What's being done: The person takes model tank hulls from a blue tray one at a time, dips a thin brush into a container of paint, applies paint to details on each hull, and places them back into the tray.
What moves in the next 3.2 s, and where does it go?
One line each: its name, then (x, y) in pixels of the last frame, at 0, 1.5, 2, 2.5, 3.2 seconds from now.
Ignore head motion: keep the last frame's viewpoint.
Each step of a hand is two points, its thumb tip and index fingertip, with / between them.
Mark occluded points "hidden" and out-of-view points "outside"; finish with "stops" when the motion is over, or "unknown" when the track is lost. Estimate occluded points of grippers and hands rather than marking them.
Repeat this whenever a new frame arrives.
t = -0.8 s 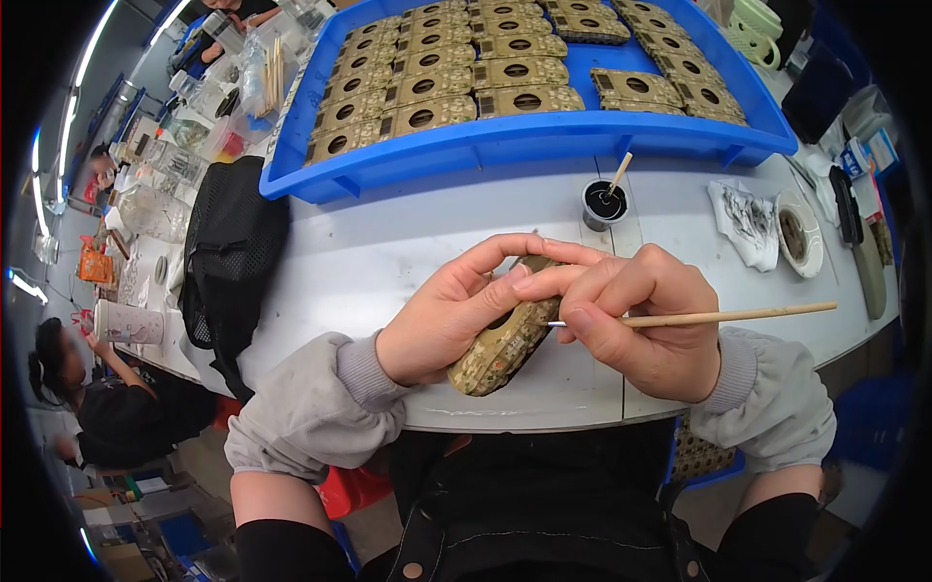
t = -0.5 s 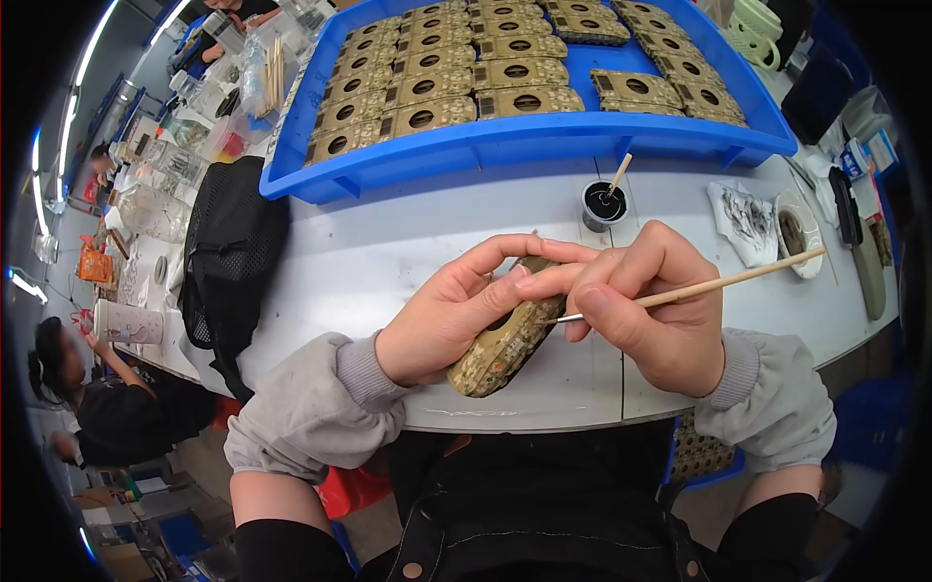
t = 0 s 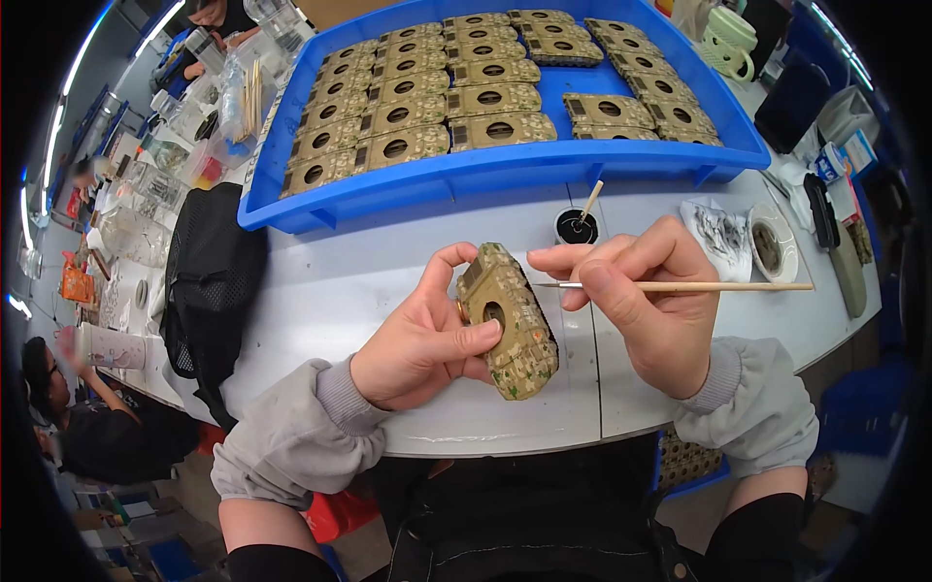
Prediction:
thin wooden paintbrush: (673, 287) (669, 333) (670, 333) (670, 333) (673, 250)
right hand: (591, 277)/(622, 274) (564, 328)/(598, 316) (565, 328)/(598, 316) (563, 329)/(597, 317) (617, 234)/(633, 252)

